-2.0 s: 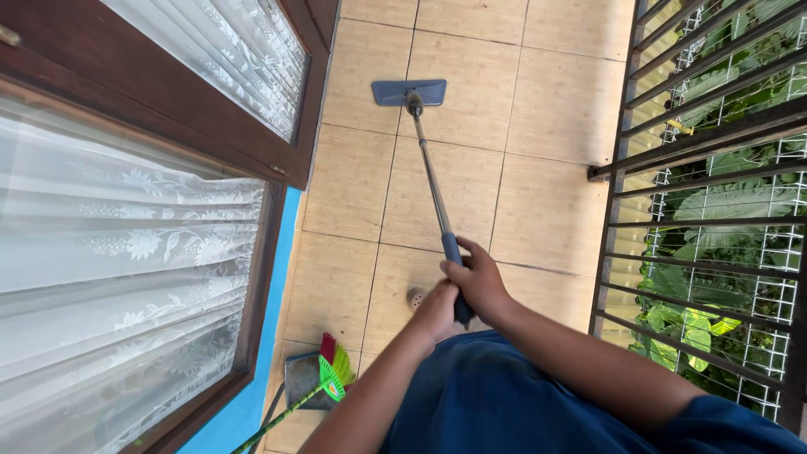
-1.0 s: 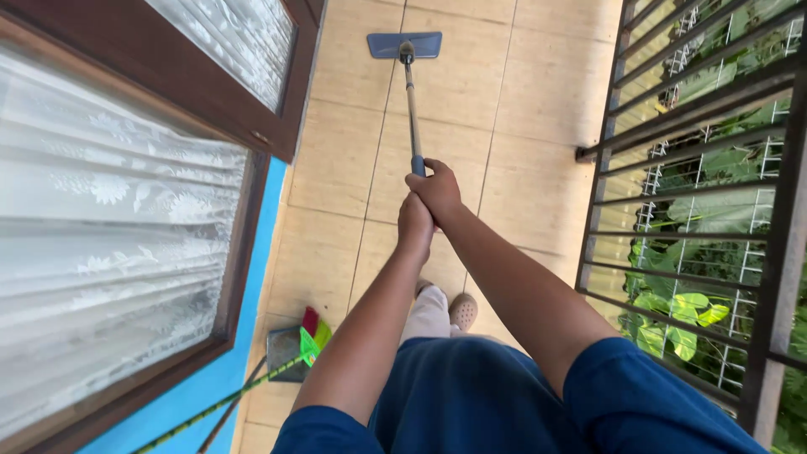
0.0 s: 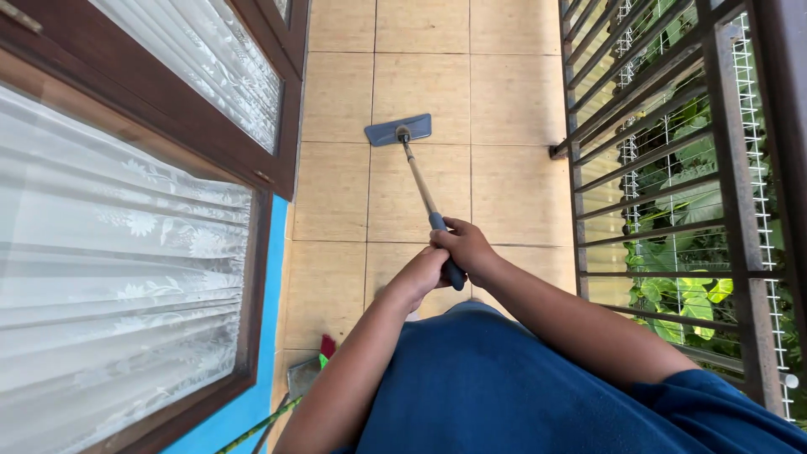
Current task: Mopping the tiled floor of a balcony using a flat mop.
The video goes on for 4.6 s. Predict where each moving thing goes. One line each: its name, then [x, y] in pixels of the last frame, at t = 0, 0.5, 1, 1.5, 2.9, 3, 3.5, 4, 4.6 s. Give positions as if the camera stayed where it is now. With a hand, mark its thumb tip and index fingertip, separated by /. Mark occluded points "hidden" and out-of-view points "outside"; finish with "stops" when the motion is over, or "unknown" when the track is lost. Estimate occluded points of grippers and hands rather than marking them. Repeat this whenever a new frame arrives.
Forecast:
flat mop with blue-grey head: [420, 183] [416, 154] [414, 94] [410, 69] [460, 155] [461, 135] [466, 72] [471, 131] [493, 198]
left hand: [451, 252]/[459, 252] [438, 227]/[446, 231] [425, 154]/[441, 173] [424, 118]/[443, 134] [475, 240]/[484, 247] [464, 213]/[472, 219] [463, 133]/[473, 138] [480, 200]/[491, 211] [501, 279]/[507, 279]
right hand: [428, 234]/[439, 224] [420, 206]/[434, 199] [417, 140]/[431, 137] [414, 105]/[426, 105] [460, 212]/[472, 209] [458, 189]/[470, 187] [458, 111]/[470, 109] [468, 183]/[472, 189] [496, 263]/[503, 253]

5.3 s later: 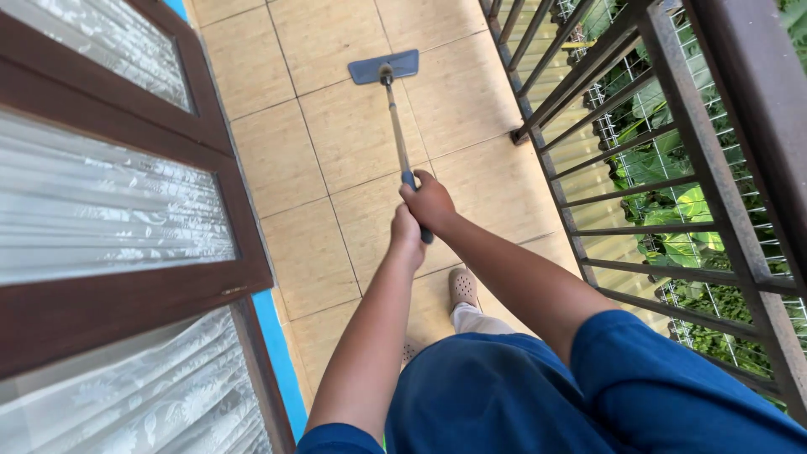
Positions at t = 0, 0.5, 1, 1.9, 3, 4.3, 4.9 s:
flat mop with blue-grey head: [397, 131] [398, 128] [434, 230] [435, 125] [451, 205] [417, 82] [424, 135]
left hand: [412, 201]/[430, 206] [408, 201]/[432, 218] [477, 333]/[479, 338] [462, 207]/[468, 222] [512, 322]/[503, 309] [432, 159]/[434, 157] [446, 207]/[456, 217]
right hand: [402, 186]/[415, 172] [398, 190]/[398, 196] [443, 312]/[447, 303] [443, 180]/[446, 181] [467, 271]/[482, 255] [415, 127]/[434, 124] [431, 188]/[446, 185]

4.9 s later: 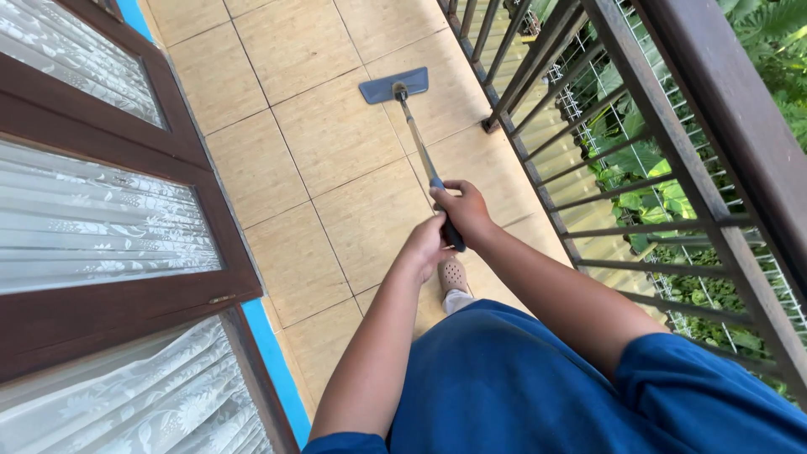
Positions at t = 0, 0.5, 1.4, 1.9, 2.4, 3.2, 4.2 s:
flat mop with blue-grey head: [419, 143] [434, 214] [448, 97] [449, 93] [444, 177] [447, 222] [445, 106]
left hand: [445, 206]/[456, 216] [480, 312]/[479, 312] [460, 149]/[467, 159] [472, 156]/[482, 164] [489, 261]/[489, 262] [496, 325]/[495, 329] [461, 168]/[473, 182]
right hand: [430, 190]/[443, 187] [456, 283]/[468, 272] [452, 128]/[462, 131] [455, 133]/[469, 131] [456, 247]/[472, 226] [471, 298]/[485, 277] [449, 152]/[463, 150]

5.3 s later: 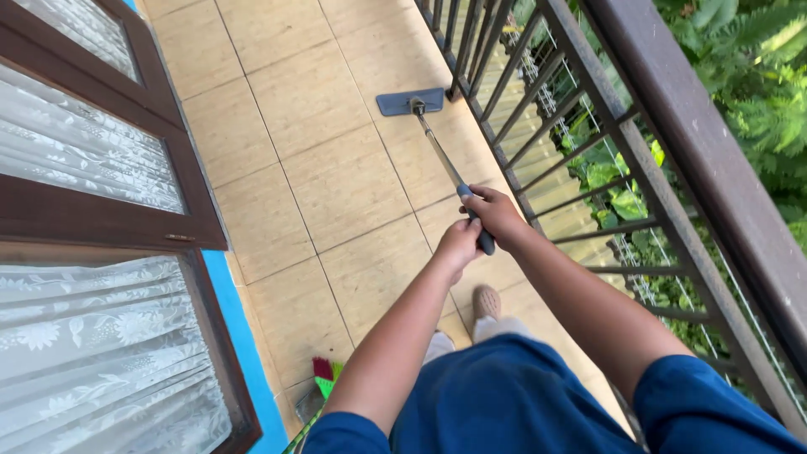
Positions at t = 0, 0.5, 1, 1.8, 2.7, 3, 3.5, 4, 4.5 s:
flat mop with blue-grey head: [440, 153] [444, 142] [465, 290] [379, 234] [390, 259] [417, 321] [423, 307] [345, 205] [313, 162]
left hand: [481, 218]/[484, 221] [476, 196]/[496, 203] [565, 358]/[565, 349] [442, 257]/[449, 259] [465, 293]/[461, 283] [495, 364]/[487, 343] [502, 347]/[489, 327] [413, 230]/[412, 227] [370, 176]/[373, 179]
right hand: [460, 199]/[466, 188] [457, 193]/[462, 188] [519, 352]/[528, 352] [408, 264]/[413, 257] [431, 291]/[430, 266] [460, 362]/[458, 324] [464, 353]/[461, 318] [384, 243]/[386, 219] [339, 187]/[345, 174]

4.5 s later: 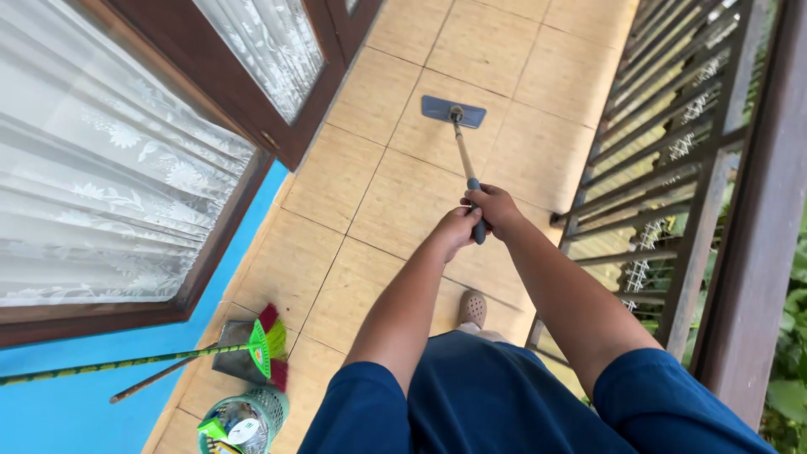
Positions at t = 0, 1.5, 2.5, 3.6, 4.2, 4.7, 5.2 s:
flat mop with blue-grey head: [464, 154] [404, 168] [384, 220] [329, 184] [315, 148] [273, 206] [205, 315]
left hand: [488, 207]/[485, 210] [434, 213]/[432, 211] [422, 284]/[419, 282] [337, 263]/[345, 264] [321, 221]/[330, 222] [273, 278]/[283, 281] [190, 421]/[205, 408]
right hand: [463, 193]/[475, 187] [403, 194]/[413, 190] [392, 269]/[401, 264] [315, 241]/[336, 233] [297, 196]/[316, 194] [251, 256]/[285, 251] [169, 381]/[226, 356]

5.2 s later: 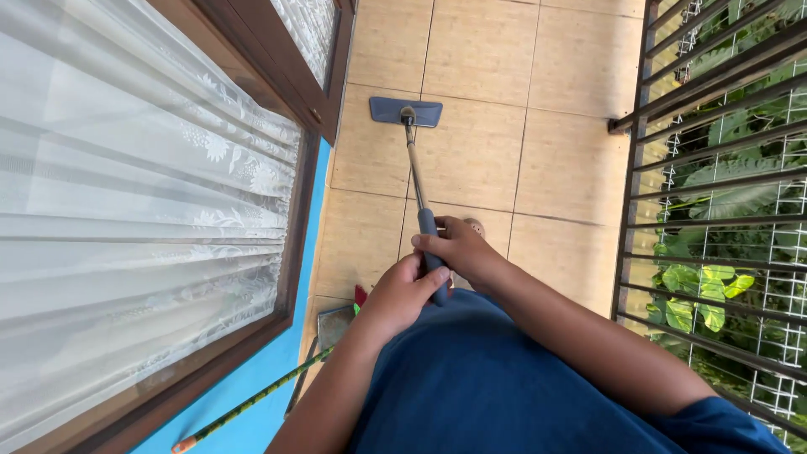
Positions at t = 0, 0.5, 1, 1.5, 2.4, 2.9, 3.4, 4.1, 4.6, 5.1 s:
flat mop with blue-grey head: [416, 175] [416, 163] [425, 46] [420, 76] [404, 183] [397, 139] [398, 42] [417, 78] [442, 178] [462, 102]
left hand: [447, 268]/[440, 266] [446, 256]/[437, 259] [453, 116]/[452, 123] [461, 142]/[453, 158] [438, 280]/[438, 290] [429, 244]/[429, 245] [417, 114]/[420, 113] [435, 141]/[442, 152] [464, 312]/[466, 282] [455, 215]/[458, 198]
right hand: [411, 239]/[429, 225] [417, 225]/[429, 215] [430, 93]/[444, 91] [427, 140]/[438, 132] [405, 253]/[426, 235] [406, 211]/[426, 199] [398, 89]/[417, 80] [415, 137]/[421, 151] [441, 257]/[442, 264] [442, 171]/[448, 180]

